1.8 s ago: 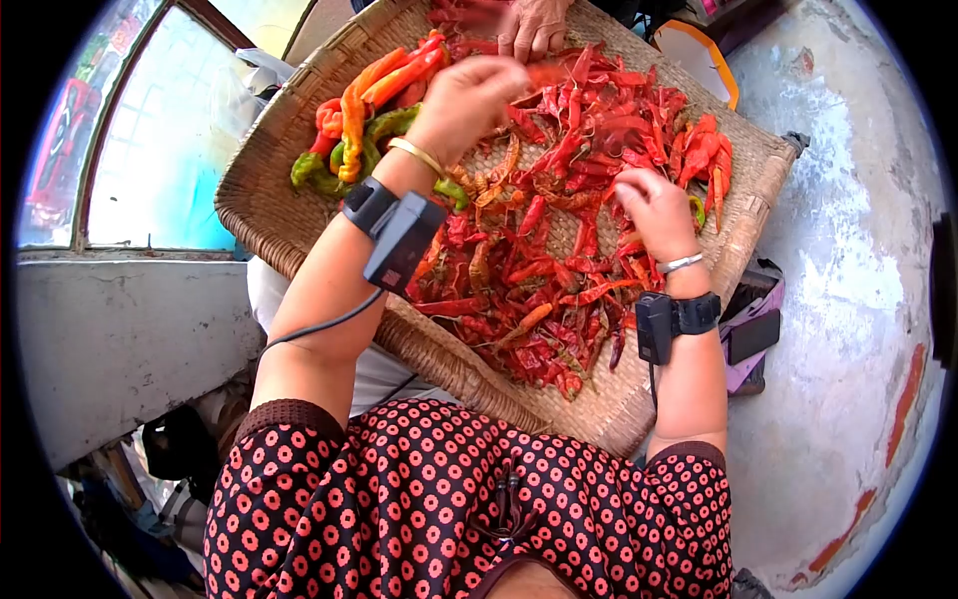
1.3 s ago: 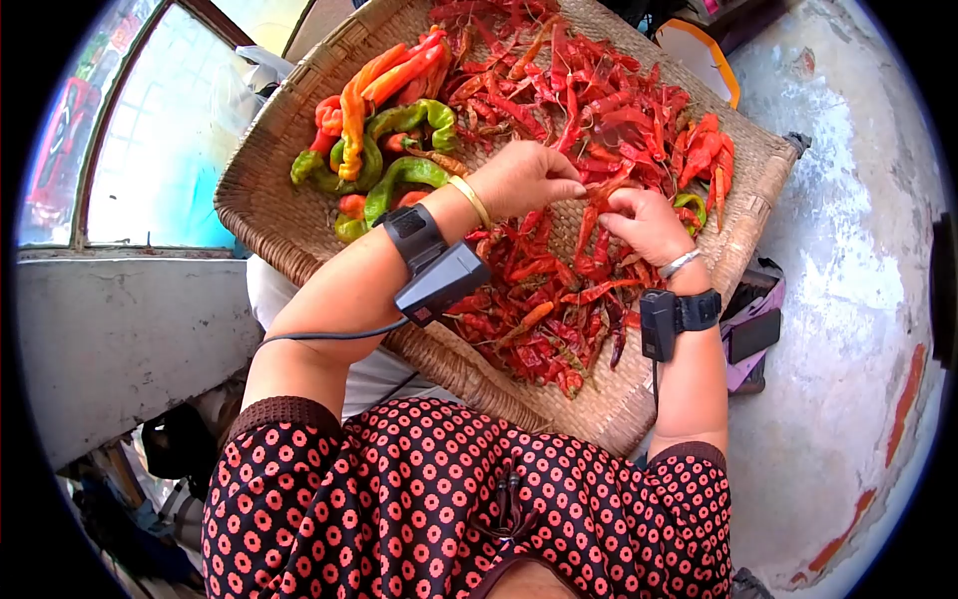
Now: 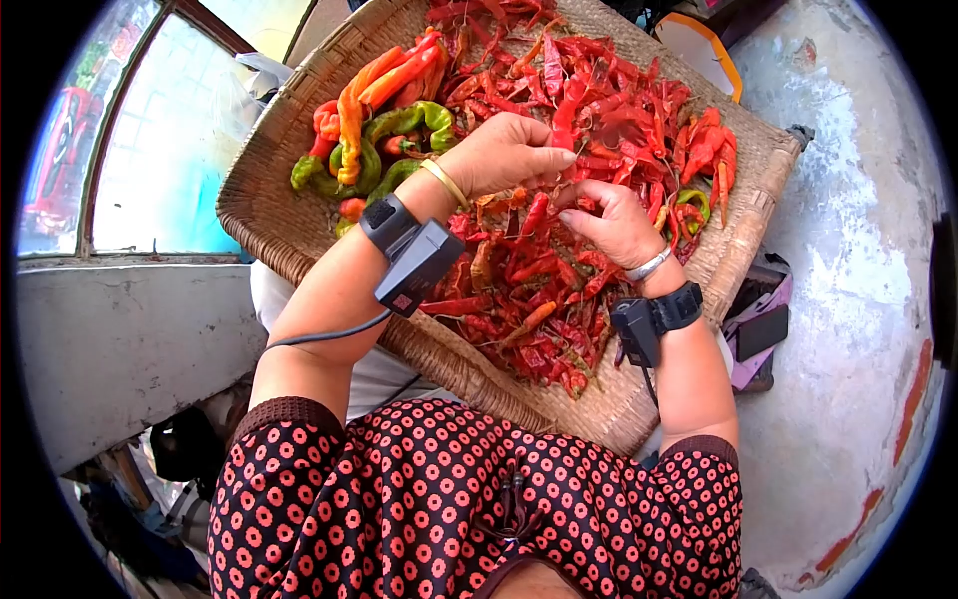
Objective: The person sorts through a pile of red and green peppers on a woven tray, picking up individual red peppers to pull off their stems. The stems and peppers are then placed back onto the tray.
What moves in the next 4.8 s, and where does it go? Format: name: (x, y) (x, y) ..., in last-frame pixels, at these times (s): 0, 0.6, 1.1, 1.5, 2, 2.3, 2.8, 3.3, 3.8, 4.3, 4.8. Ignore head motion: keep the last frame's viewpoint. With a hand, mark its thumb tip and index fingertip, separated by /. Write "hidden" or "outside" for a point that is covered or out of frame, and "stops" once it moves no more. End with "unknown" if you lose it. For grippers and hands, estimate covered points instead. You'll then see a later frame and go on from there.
dark red chili pepper: hidden hidden (542, 193) (590, 190) (554, 180) (531, 38) hidden hidden hidden hidden hidden
long bright red chili pepper: hidden hidden hidden hidden (618, 178) (656, 160) (601, 111) hidden hidden hidden hidden
orange-red chili pepper: hidden hidden hidden hidden hidden hidden hidden hidden (544, 139) outside hidden
left hand: (574, 154)/(570, 165) (578, 189)/(579, 173) (512, 93)/(502, 69) (557, 182)/(571, 167) (529, 162)/(531, 161) (518, 91)/(507, 61) (580, 160)/(579, 163) (538, 143)/(523, 127) (536, 156)/(520, 148) (488, 47)/(480, 38) (512, 122)/(513, 113)
right hand: (562, 214)/(558, 203) (584, 193)/(578, 187) (575, 204)/(577, 192) (609, 199)/(614, 167) (613, 198)/(621, 191) (634, 170)/(624, 169) (620, 171)/(620, 163) (595, 207)/(599, 186) (592, 209)/(596, 181) (587, 218)/(592, 196) (602, 220)/(604, 212)

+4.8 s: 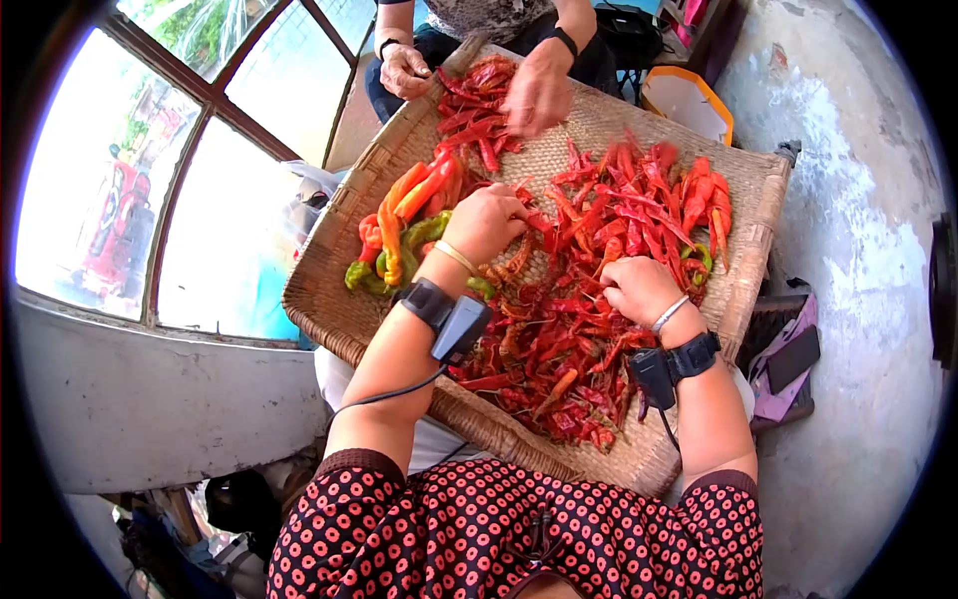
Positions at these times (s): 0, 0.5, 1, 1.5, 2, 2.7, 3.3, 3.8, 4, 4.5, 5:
red chili pepper: (536, 222) (511, 117) hidden hidden hidden hidden hidden hidden hidden hidden hidden
smooth red chili pepper: hidden hidden hidden hidden (608, 239) (590, 236) stops
slender orange-red chili pepper: hidden hidden hidden hidden hidden (510, 185) (468, 133) (478, 131) (478, 131) hidden hidden
red chili pepper: hidden hidden hidden hidden hidden hidden hidden (528, 190) (522, 171) (478, 130) hidden
left hand: (519, 219)/(519, 211) (499, 137)/(499, 147) (522, 204)/(508, 186) (463, 131)/(457, 124) (521, 212)/(522, 207) (508, 190)/(498, 179) (481, 141)/(483, 137) (517, 200)/(511, 199) (518, 190)/(513, 187) (481, 139)/(487, 131) (548, 218)/(569, 192)
right hand: (608, 290)/(610, 283) (605, 286)/(607, 283) (596, 284)/(597, 276) (604, 264)/(605, 256) (614, 248)/(610, 240) (610, 249)/(607, 245) stops

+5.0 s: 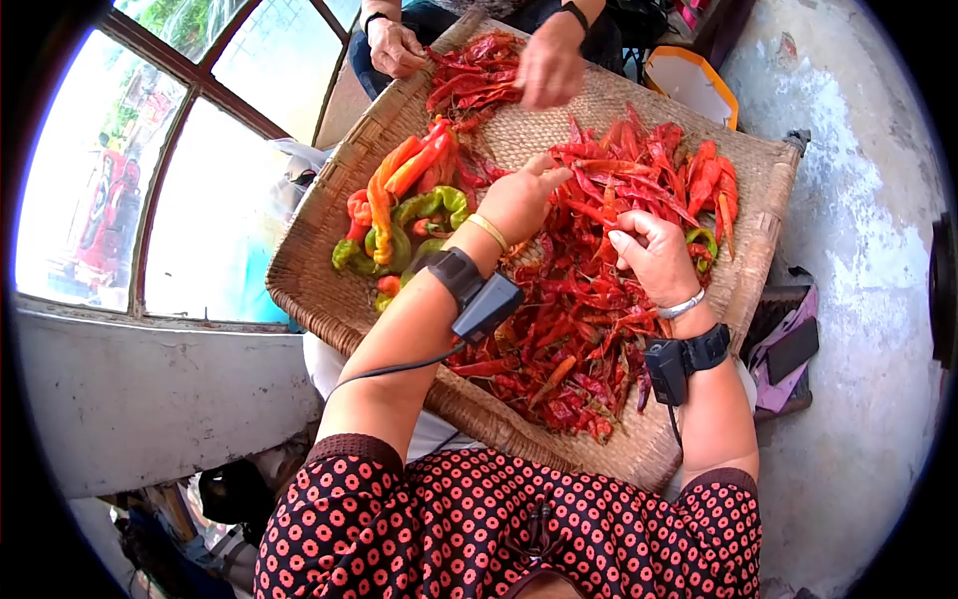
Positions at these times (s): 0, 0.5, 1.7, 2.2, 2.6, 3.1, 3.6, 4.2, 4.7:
smooth red chili pepper: (588, 213) (591, 219) (577, 235) (581, 237) (594, 207) (586, 214) (450, 107) hidden hidden
red chili pepper: hidden hidden hidden (538, 191) (525, 168) (493, 142) hidden hidden hidden
left hand: (547, 196)/(571, 169) (558, 210)/(568, 188) (500, 121)/(505, 123) (536, 200)/(516, 202) (523, 177)/(522, 187) (580, 221)/(576, 225) (470, 120)/(476, 127) (516, 164)/(501, 179) (533, 228)/(517, 217)
right hand: (611, 234)/(610, 227) (626, 222)/(633, 218) (599, 250)/(608, 238) (609, 244)/(616, 241) (608, 231)/(606, 239) (601, 228)/(591, 244) (602, 226)/(590, 239) (594, 238)/(587, 242) (590, 243)/(587, 244)

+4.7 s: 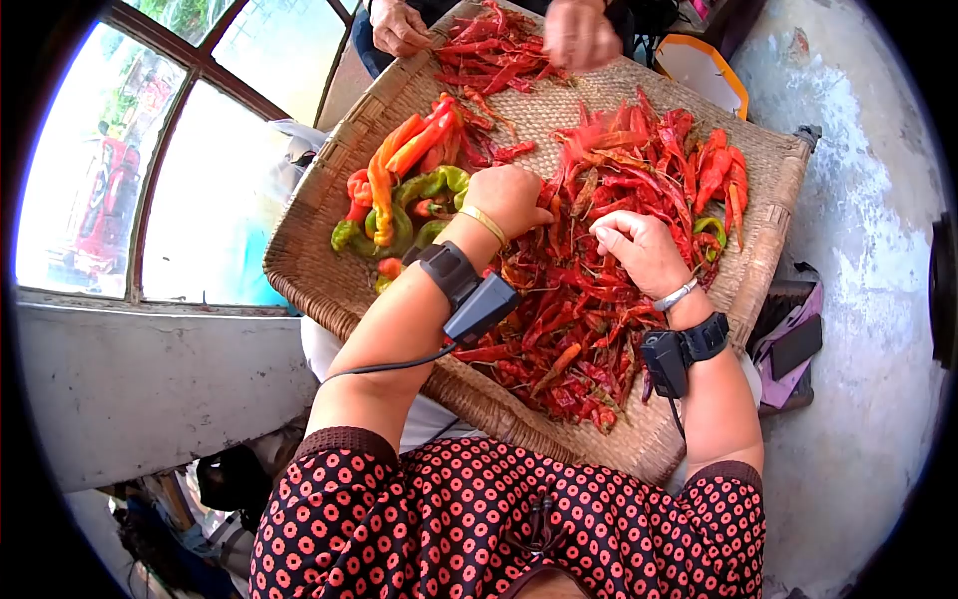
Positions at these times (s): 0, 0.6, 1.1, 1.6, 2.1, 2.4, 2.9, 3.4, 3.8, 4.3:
glossy crimson chili pepper: hidden hidden hidden hidden hidden hidden (617, 234) (604, 192) (598, 195) (592, 188)
thin dried red chili pepper: hidden hidden hidden hidden hidden hidden (553, 179) (516, 193) (528, 119) (497, 115)
left hand: (540, 211)/(524, 199) (517, 163)/(504, 156) (527, 153)/(511, 153) (524, 163)/(509, 165) (591, 190)/(595, 156) (569, 194)/(576, 187) (537, 176)/(539, 177) (513, 151)/(518, 165) (514, 117)/(499, 101) (558, 186)/(557, 188)
right hand: (599, 228)/(595, 229) (600, 232)/(596, 230) (595, 235)/(593, 231) (597, 234)/(595, 231) (627, 210)/(631, 189) (632, 226)/(635, 189) (616, 214)/(618, 210) (633, 205)/(634, 204) (631, 209)/(629, 209) (642, 196)/(629, 189)

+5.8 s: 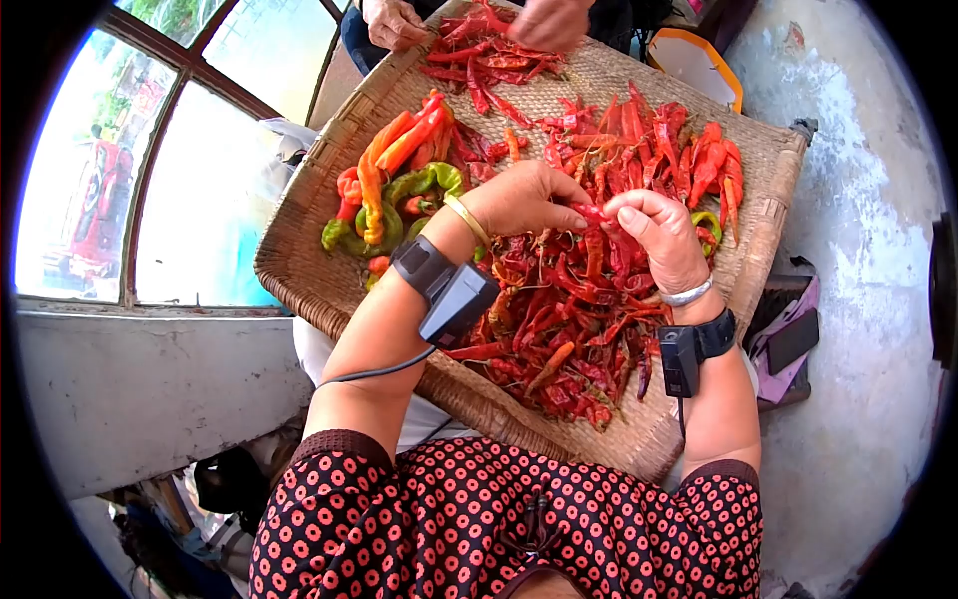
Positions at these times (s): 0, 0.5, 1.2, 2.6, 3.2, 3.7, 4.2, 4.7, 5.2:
left hand: (582, 223)/(589, 208) (546, 158)/(549, 132) (588, 225)/(586, 208) (538, 173)/(554, 155) (533, 158)/(554, 138) (471, 92)/(468, 64) (516, 179)/(535, 167) (521, 132)/(513, 108) (524, 194)/(526, 176)
right hand: (619, 203)/(606, 206) (591, 234)/(589, 210) (615, 204)/(614, 206) (602, 223)/(609, 216) (618, 210)/(608, 198) (616, 210)/(606, 197) (616, 209)/(607, 198) (621, 202)/(611, 188) (623, 199)/(613, 188)

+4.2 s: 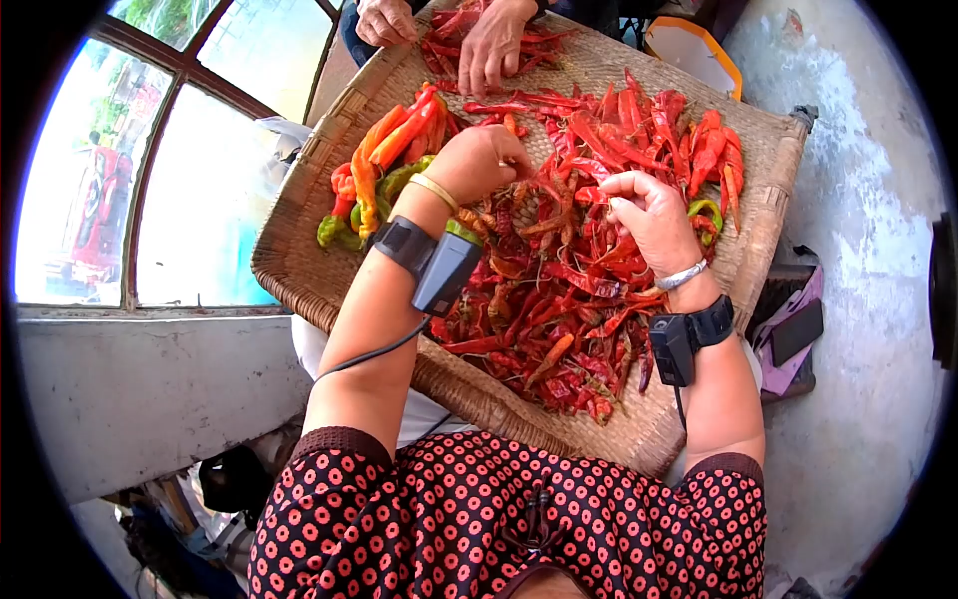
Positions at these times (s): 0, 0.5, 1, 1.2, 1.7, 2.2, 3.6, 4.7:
left hand: (511, 170)/(530, 158) (514, 122)/(506, 99) (520, 185)/(522, 167) (513, 166)/(517, 141) (553, 168)/(567, 140) (505, 129)/(507, 120) (558, 171)/(552, 141) (549, 177)/(527, 180)
right hand: (613, 198)/(603, 187) (618, 191)/(607, 177) (619, 188)/(609, 177) (618, 190)/(608, 179) (608, 197)/(596, 187) (610, 199)/(591, 189) (606, 192)/(607, 154) (609, 202)/(603, 173)

